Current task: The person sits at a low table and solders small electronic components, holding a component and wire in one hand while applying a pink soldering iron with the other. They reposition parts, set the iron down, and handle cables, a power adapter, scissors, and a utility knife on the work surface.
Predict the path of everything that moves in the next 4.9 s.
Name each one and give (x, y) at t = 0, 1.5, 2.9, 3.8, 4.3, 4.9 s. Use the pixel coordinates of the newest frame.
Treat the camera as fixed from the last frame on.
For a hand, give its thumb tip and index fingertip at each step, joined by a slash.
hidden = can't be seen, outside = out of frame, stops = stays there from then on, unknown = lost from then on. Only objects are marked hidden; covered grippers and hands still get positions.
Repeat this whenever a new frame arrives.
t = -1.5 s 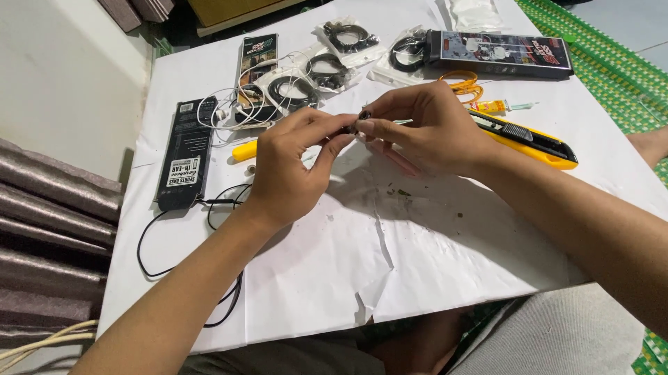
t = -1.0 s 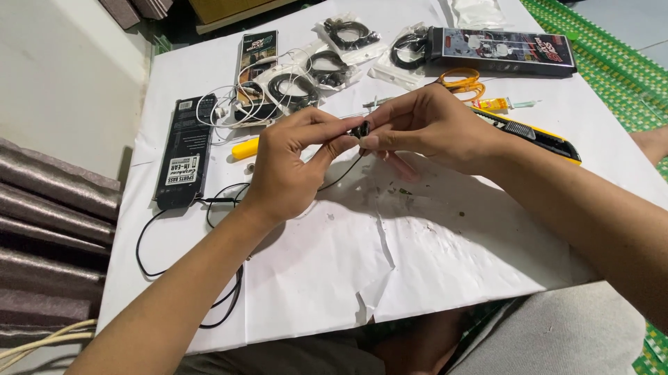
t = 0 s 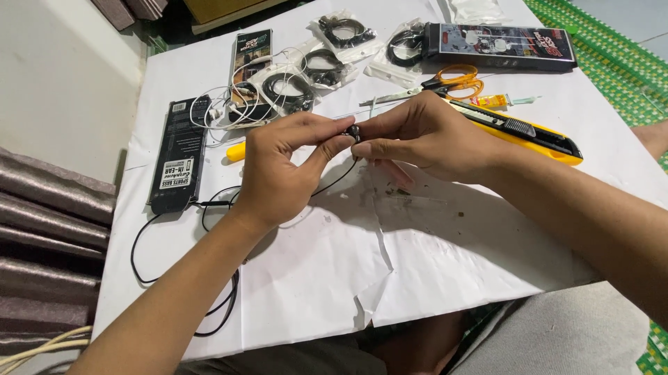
black wired earphone: (354, 133) (355, 136) (349, 146) (351, 148) stops
left hand: (351, 136)/(357, 120) (346, 134)/(344, 141) (340, 128)/(341, 150) (348, 132)/(354, 135) (348, 136)/(355, 134) (352, 150)/(358, 135)
right hand: (369, 153)/(344, 146) (358, 157)/(349, 170) (356, 164)/(360, 194) (358, 164)/(362, 192) (358, 164)/(360, 191) (363, 169)/(367, 197)

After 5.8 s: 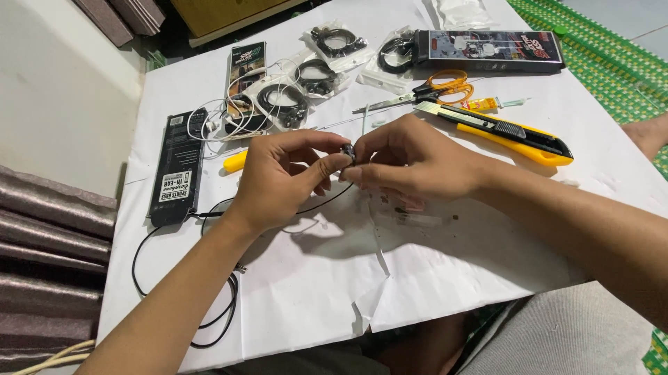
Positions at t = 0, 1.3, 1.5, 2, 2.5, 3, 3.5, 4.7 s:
black wired earphone: (348, 152) (347, 152) (345, 154) (352, 156) (351, 156) (350, 154) (348, 151) (353, 165)
left hand: (345, 157)/(347, 142) (344, 159)/(347, 145) (343, 162)/(349, 151) (345, 157)/(353, 154) (341, 157)/(347, 157) (341, 154)/(349, 148) (340, 154)/(347, 145) (350, 163)/(347, 163)
right hand: (355, 179)/(363, 195) (355, 146)/(349, 191) (357, 158)/(351, 180) (365, 164)/(357, 169) (371, 163)/(355, 152) (371, 159)/(353, 147) (370, 157)/(349, 145) (366, 170)/(355, 163)

